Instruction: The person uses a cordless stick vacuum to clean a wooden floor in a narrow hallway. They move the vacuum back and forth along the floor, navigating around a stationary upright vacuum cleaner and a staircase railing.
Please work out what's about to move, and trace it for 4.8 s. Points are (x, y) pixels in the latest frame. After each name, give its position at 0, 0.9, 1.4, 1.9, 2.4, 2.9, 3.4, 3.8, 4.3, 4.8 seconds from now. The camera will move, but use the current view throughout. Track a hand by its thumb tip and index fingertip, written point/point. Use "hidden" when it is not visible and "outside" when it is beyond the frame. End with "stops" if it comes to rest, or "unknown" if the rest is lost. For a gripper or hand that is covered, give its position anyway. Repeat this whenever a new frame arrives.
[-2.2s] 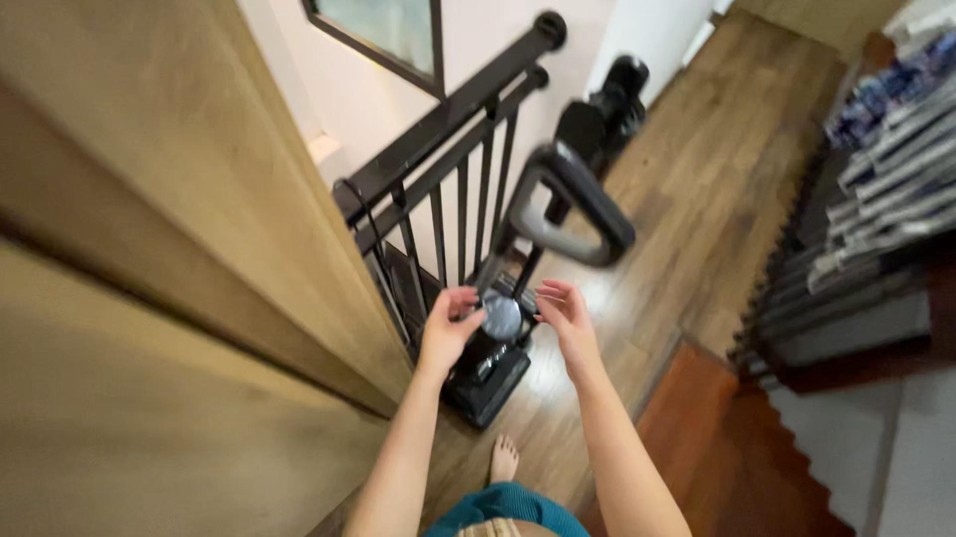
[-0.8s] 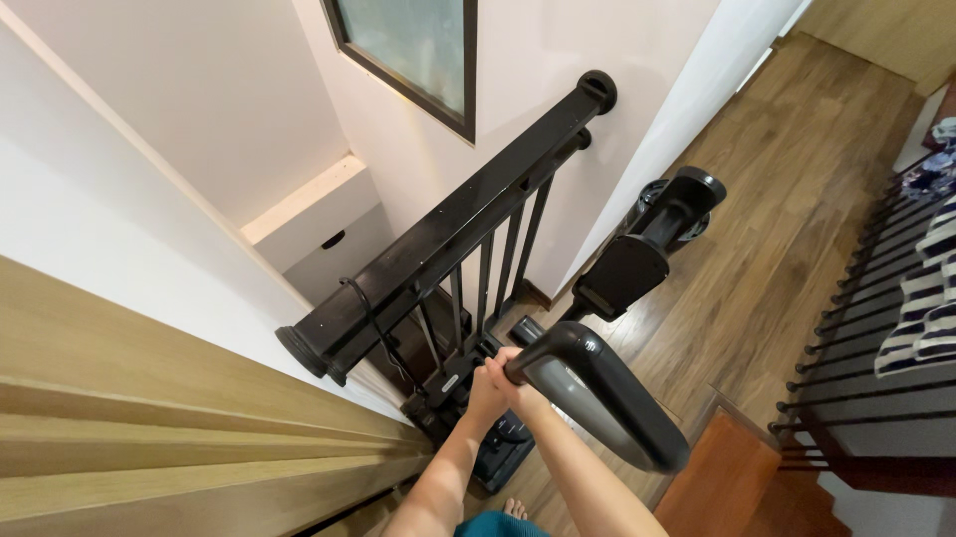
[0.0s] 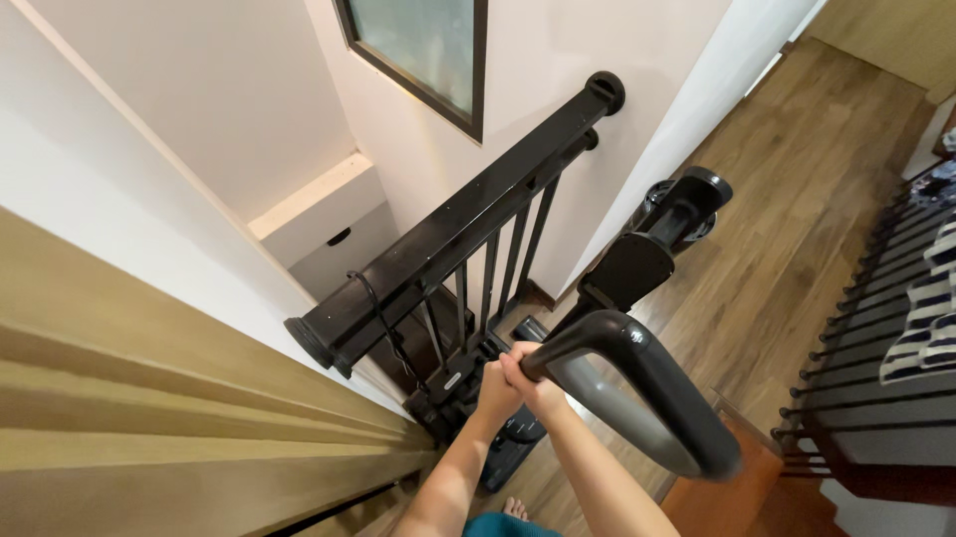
black cordless vacuum with loop handle and round display: (523, 422) outside outside outside outside outside outside outside outside outside
left hand: (526, 362)/(530, 363) (597, 487)/(589, 489) outside outside outside outside outside outside outside outside
right hand: (502, 357)/(514, 378) (576, 487)/(587, 520) outside outside outside outside outside outside outside outside

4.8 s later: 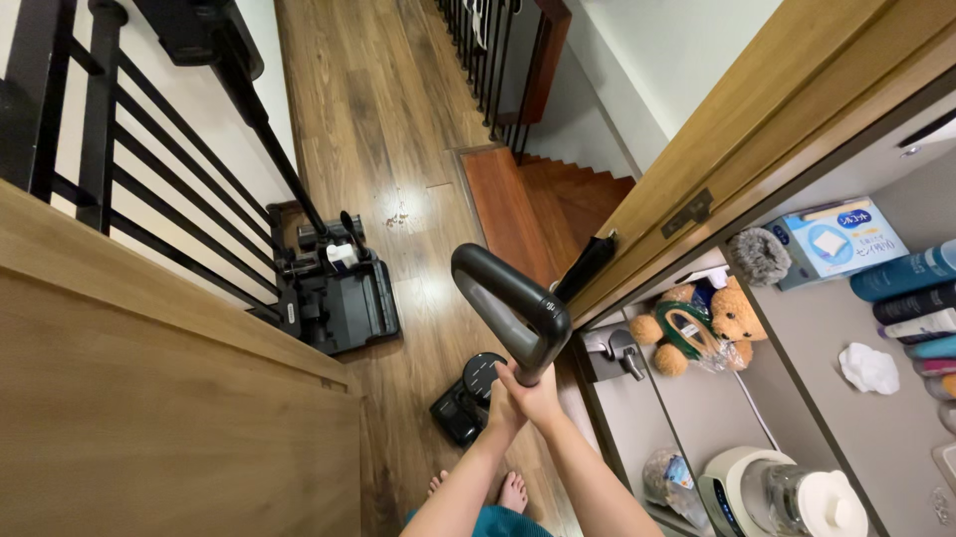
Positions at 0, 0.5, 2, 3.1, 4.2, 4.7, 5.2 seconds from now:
black cordless vacuum with loop handle and round display: (481, 376) (486, 379) (492, 420) (441, 421) (459, 452) (497, 505) (517, 529)
left hand: (535, 374)/(532, 357) (541, 377)/(540, 364) (489, 311)/(469, 280) (463, 335)/(443, 289) (463, 344)/(446, 319) (478, 381)/(460, 354) (499, 407)/(482, 382)
right hand: (497, 368)/(509, 374) (503, 371)/(516, 376) (631, 377)/(592, 331) (558, 407)/(554, 368) (508, 428)/(535, 393) (533, 475)/(555, 436) (560, 511)/(581, 483)

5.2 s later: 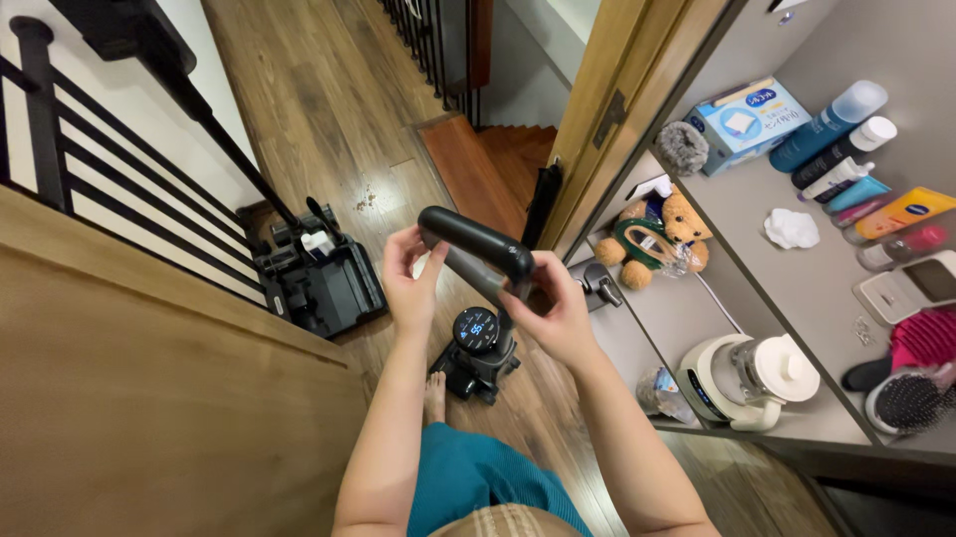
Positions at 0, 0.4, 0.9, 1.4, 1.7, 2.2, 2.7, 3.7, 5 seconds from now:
black cordless vacuum with loop handle and round display: (476, 330) (508, 359) (578, 413) (602, 437) (568, 425) (509, 388) (567, 470) outside (435, 381)
left hand: (446, 245)/(426, 228) (505, 292)/(499, 254) (628, 398)/(630, 365) (685, 453)/(690, 413) (657, 432)/(663, 394) (615, 429)/(626, 390) (690, 492)/(684, 428) outside (483, 446)/(478, 430)
right hand: (504, 298)/(516, 272) (567, 333)/(575, 320) (694, 432)/(704, 430) (762, 477)/(780, 470) (730, 456)/(744, 456) (672, 462)/(679, 455) (748, 525)/(752, 518) outside (493, 453)/(510, 452)

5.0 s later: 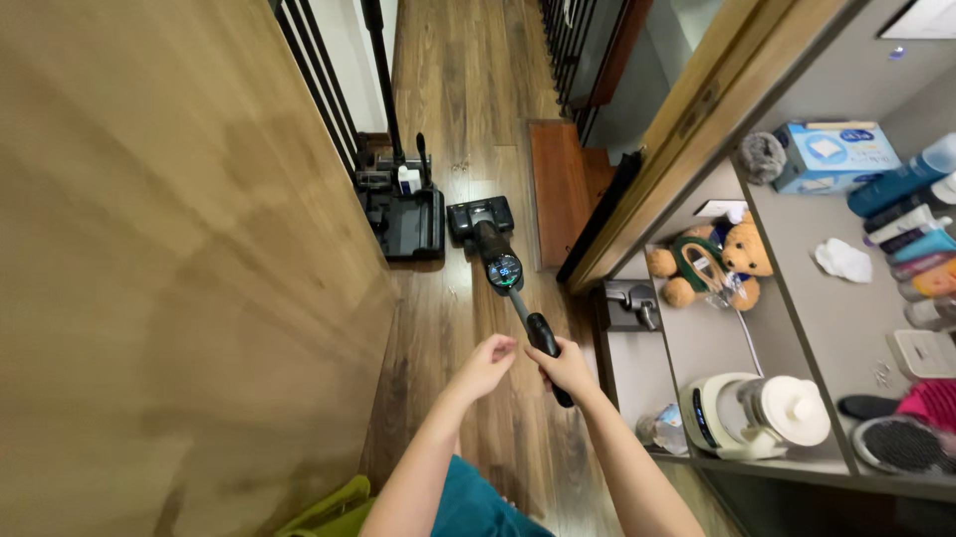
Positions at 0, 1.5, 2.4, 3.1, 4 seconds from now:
black cordless vacuum with loop handle and round display: (505, 273) (444, 59) (428, 5) (442, 31) (455, 44)
left hand: (514, 352)/(514, 341) (446, 129)/(448, 126) (424, 83)/(426, 84) (460, 89)/(459, 92) (465, 65)/(467, 79)
right hand: (526, 349)/(538, 358) (463, 112)/(472, 121) (443, 54)/(453, 62) (457, 84)/(463, 88) (465, 87)/(466, 96)

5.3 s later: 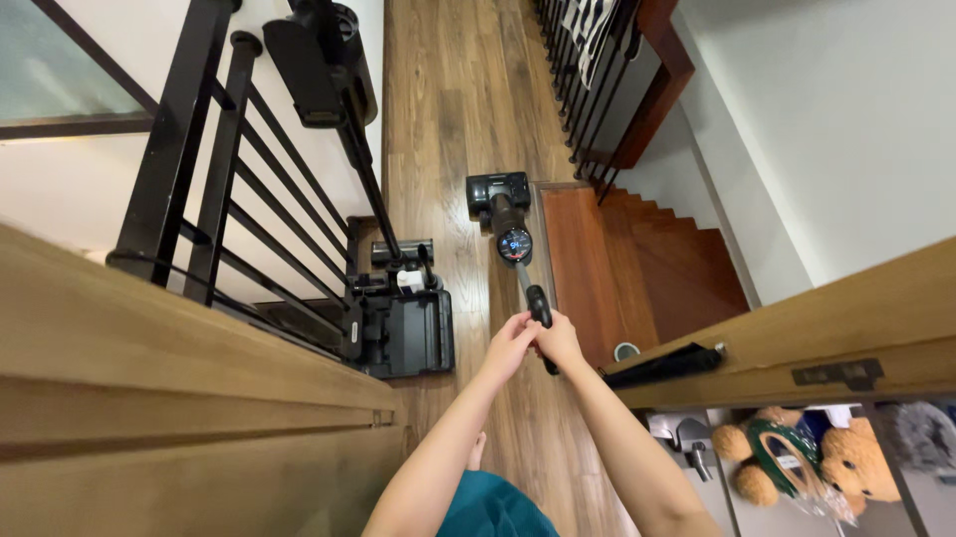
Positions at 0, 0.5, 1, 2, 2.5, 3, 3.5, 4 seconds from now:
black cordless vacuum with loop handle and round display: (514, 245) (536, 325) (546, 423) outside outside outside outside outside
left hand: (535, 326)/(533, 315) (564, 423)/(564, 409) (573, 530)/(571, 512) outside outside outside outside outside
right hand: (529, 320)/(532, 325) (556, 415)/(561, 419) (566, 532)/(567, 526) outside outside outside outside outside

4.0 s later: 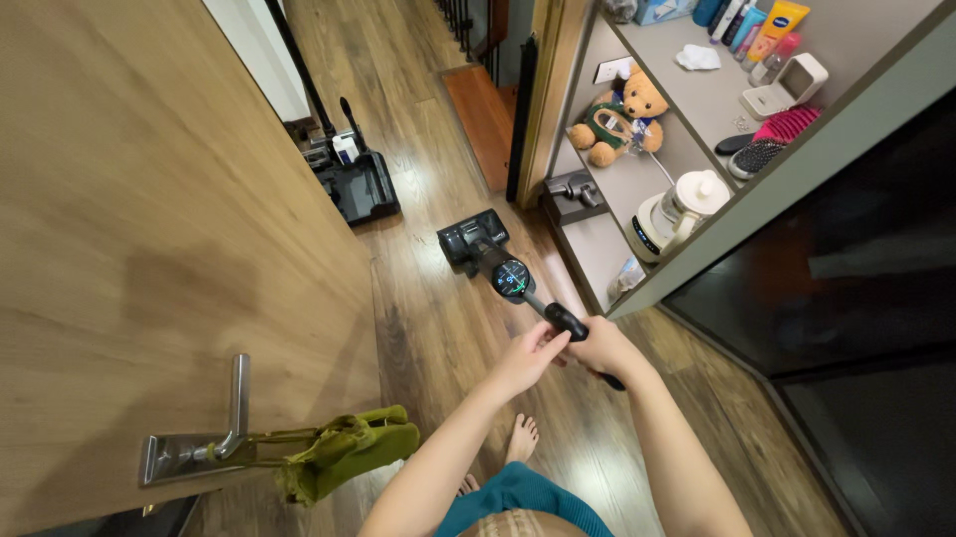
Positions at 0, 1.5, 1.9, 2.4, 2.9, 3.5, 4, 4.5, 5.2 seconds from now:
black cordless vacuum with loop handle and round display: (511, 279) (412, 127) (391, 82) (371, 38) outside outside (360, 5) (388, 57) (410, 104)
left hand: (564, 337)/(565, 337) (449, 175)/(449, 189) (428, 132)/(431, 147) (408, 77)/(413, 90) (383, 23)/(387, 36) (381, 24)/(383, 32) (397, 46)/(399, 55) (418, 104)/(420, 116) (441, 145)/(439, 156)
right hand: (560, 348)/(564, 346) (442, 188)/(446, 188) (421, 136)/(421, 138) (407, 81)/(404, 85) (374, 26)/(379, 32) (375, 26)/(380, 31) (395, 50)/(401, 55) (417, 105)/(426, 111) (440, 155)/(443, 163)

